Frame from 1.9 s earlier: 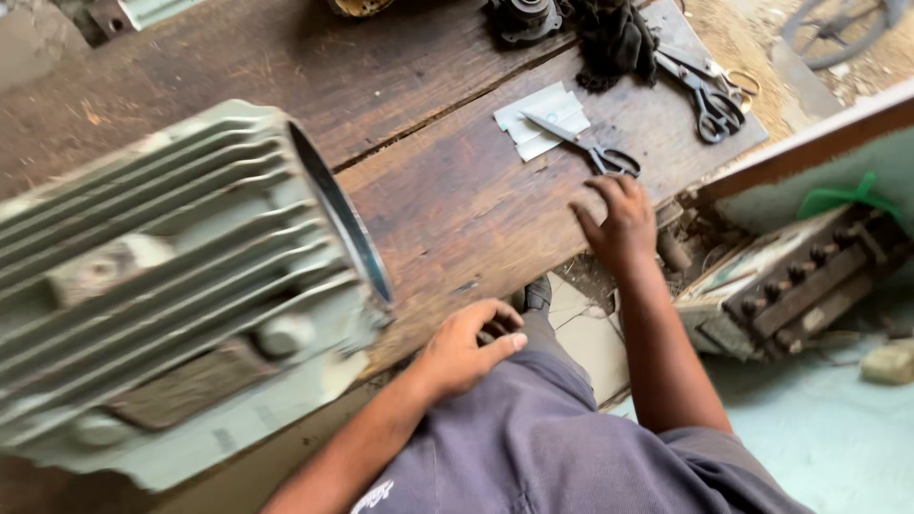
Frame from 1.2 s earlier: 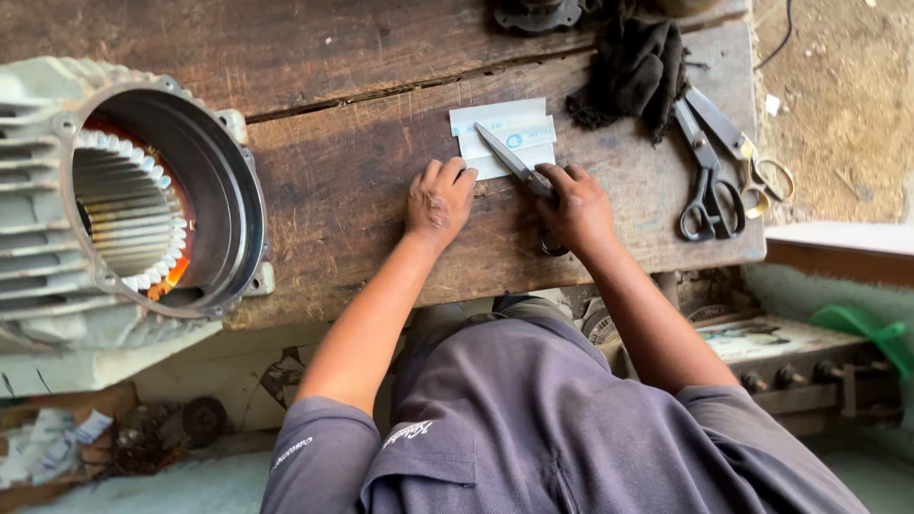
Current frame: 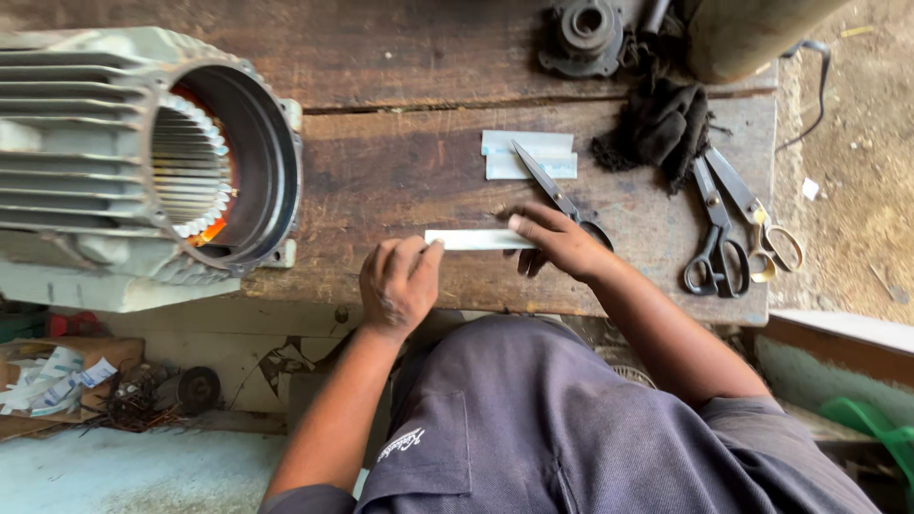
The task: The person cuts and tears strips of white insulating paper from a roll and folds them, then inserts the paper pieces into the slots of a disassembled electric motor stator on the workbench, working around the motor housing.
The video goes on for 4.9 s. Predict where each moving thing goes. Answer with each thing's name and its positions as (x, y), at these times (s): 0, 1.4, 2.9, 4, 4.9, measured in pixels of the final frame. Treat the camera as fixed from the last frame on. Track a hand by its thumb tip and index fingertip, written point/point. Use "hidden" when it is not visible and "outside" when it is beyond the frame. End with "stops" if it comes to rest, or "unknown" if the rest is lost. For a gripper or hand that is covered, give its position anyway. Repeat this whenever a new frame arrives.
white insulating paper strip: (480, 238) (397, 242) (522, 280) (419, 232) (397, 219)
left hand: (433, 254)/(438, 243) (388, 239)/(386, 233) (489, 269)/(489, 260) (371, 237)/(367, 232) (392, 214)/(390, 208)
right hand: (517, 232)/(507, 222) (398, 248)/(390, 232) (516, 278)/(509, 269) outside (390, 232)/(376, 194)

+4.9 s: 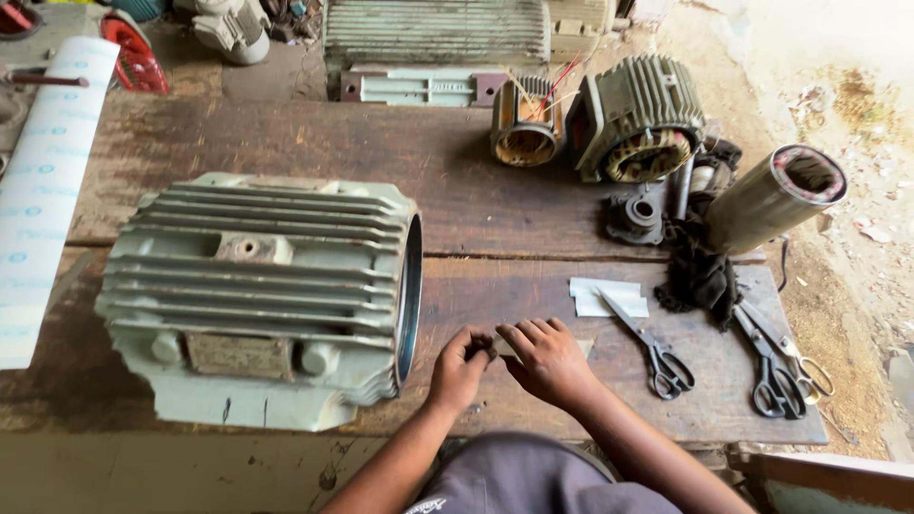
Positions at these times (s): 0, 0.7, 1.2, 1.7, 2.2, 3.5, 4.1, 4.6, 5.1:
white insulating paper strip: (514, 351) (624, 345) (615, 362) (579, 380) (541, 411) (482, 461) (493, 441) (533, 389) (567, 363)
left hand: (488, 350)/(488, 344) (559, 344)/(557, 339) (584, 362)/(582, 358) (524, 391)/(529, 389) (497, 413)/(499, 412) (447, 457)/(447, 454) (449, 436)/(451, 434) (484, 384)/(487, 386) (531, 371)/(526, 365)
right hand: (508, 364)/(501, 328) (597, 350)/(587, 340) (606, 372)/(604, 351) (571, 420)/(557, 383) (536, 445)/(519, 409) (475, 495)/(462, 457) (486, 480)/(471, 439) (530, 425)/(519, 389) (569, 388)/(561, 358)

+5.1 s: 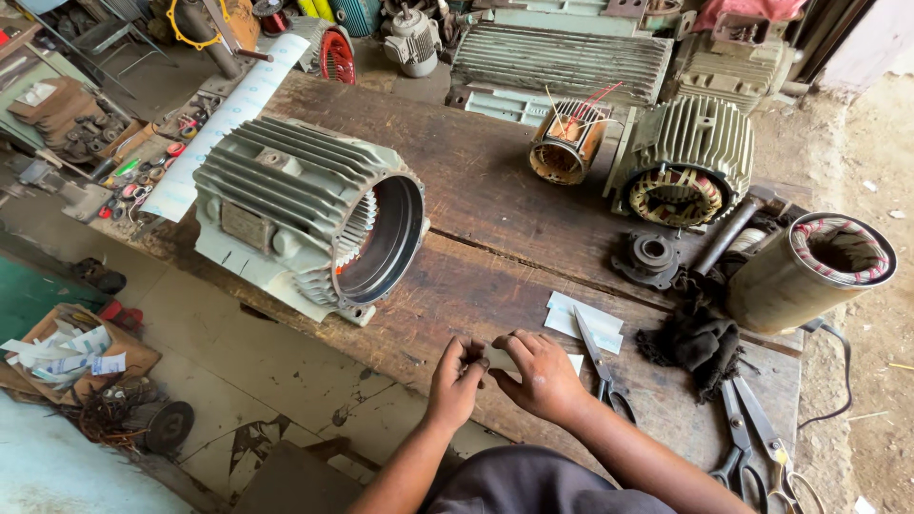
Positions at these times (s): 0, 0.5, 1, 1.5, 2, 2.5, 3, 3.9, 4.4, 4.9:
white insulating paper strip: (511, 361) (543, 351) (537, 357) (516, 361) (522, 365) (464, 338) (441, 343) (438, 341) (454, 348) (478, 367)
left hand: (483, 359)/(480, 352) (489, 344)/(490, 342) (483, 346)/(485, 346) (484, 360)/(486, 350) (472, 353)/(476, 354) (442, 337)/(443, 334) (425, 337)/(425, 333) (425, 330)/(423, 325) (441, 333)/(440, 332) (455, 345)/(455, 349)
right hand: (497, 379)/(496, 346) (509, 359)/(505, 341) (510, 366)/(498, 349) (511, 365)/(505, 354) (495, 368)/(488, 359) (454, 342)/(447, 331) (422, 347)/(426, 325) (428, 360)/(425, 324) (441, 366)/(439, 329) (461, 385)/(459, 347)

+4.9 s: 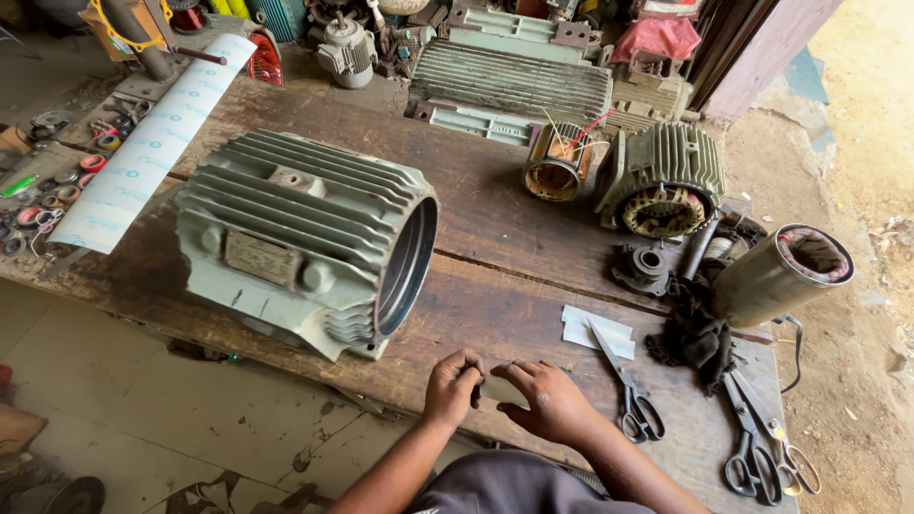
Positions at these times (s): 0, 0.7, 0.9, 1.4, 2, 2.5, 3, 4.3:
white insulating paper strip: (511, 391) (526, 374) (542, 364) (549, 411) (563, 423) (554, 406) (528, 399) (476, 380)
left hand: (478, 370)/(479, 374) (490, 402)/(485, 404) (505, 411)/(501, 406) (522, 409)/(520, 402) (544, 415)/(541, 407) (506, 393)/(506, 393) (486, 384)/(488, 385) (453, 364)/(453, 363)
right hand: (502, 412)/(495, 373) (540, 362)/(537, 352) (538, 370)/(534, 360) (554, 426)/(547, 411) (563, 437)/(550, 411) (539, 434)/(534, 392) (515, 421)/(508, 384) (463, 394)/(460, 359)

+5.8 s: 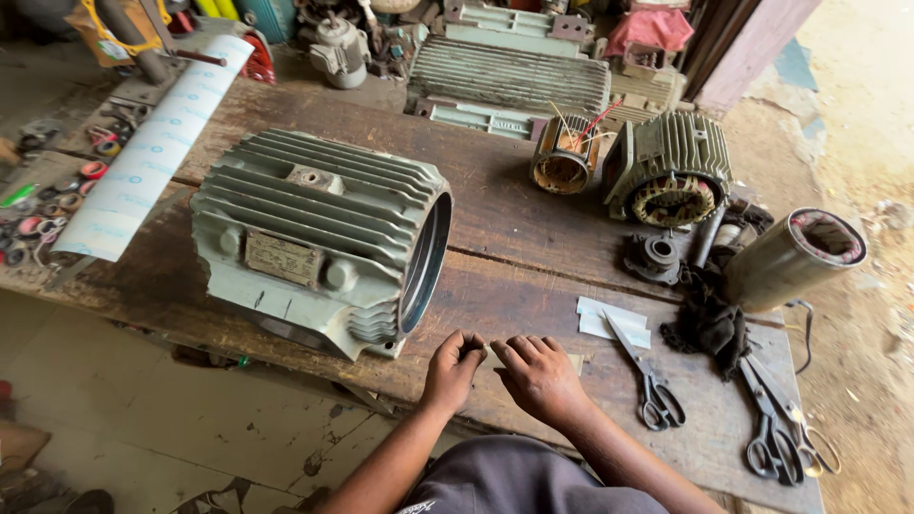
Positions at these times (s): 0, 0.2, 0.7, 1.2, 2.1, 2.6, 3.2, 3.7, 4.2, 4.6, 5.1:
white insulating paper strip: (517, 360) (536, 357) (574, 365) (588, 377) (576, 380) (548, 366) (507, 349) (487, 353) (482, 354) (491, 360) (530, 377)
left hand: (481, 350)/(480, 350) (494, 346)/(493, 347) (530, 363)/(529, 361) (533, 371)/(536, 372) (520, 373)/(524, 375) (497, 360)/(499, 365) (466, 343)/(469, 345) (453, 341)/(454, 343) (460, 343)/(460, 343) (469, 352)/(464, 348) (503, 365)/(500, 360)
right hand: (500, 375)/(495, 344) (516, 372)/(512, 343) (563, 380)/(558, 352) (575, 387)/(571, 363) (564, 390)/(556, 368) (528, 380)/(522, 356) (489, 359)/(483, 335) (464, 361)/(460, 337) (466, 366)/(463, 339) (481, 375)/(478, 343) (519, 396)/(513, 360)

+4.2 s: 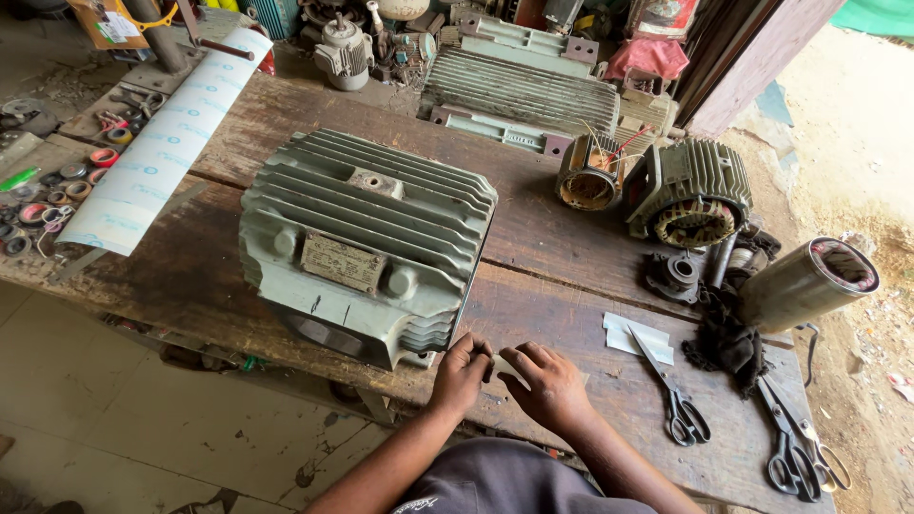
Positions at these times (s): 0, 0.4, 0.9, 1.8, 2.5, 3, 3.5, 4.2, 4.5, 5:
white insulating paper strip: (516, 368) (528, 375) (565, 393) (607, 415) (610, 424) (608, 404) (607, 418) (600, 409) (604, 409) (603, 401)
left hand: (488, 356)/(489, 356) (502, 365)/(498, 362) (534, 380)/(533, 374) (562, 407)/(567, 402) (561, 417)/(567, 411) (604, 445)/(589, 419) (568, 416)/(565, 406) (564, 406)/(561, 399) (563, 409)/(561, 405) (554, 410)/(554, 405)
right hand: (503, 380)/(503, 353) (518, 390)/(517, 357) (556, 411)/(552, 375) (601, 432)/(600, 403) (604, 436)/(603, 415) (594, 392)/(604, 379) (624, 433)/(634, 396) (608, 431)/(602, 395) (603, 430)/(595, 400) (598, 418)/(598, 396)

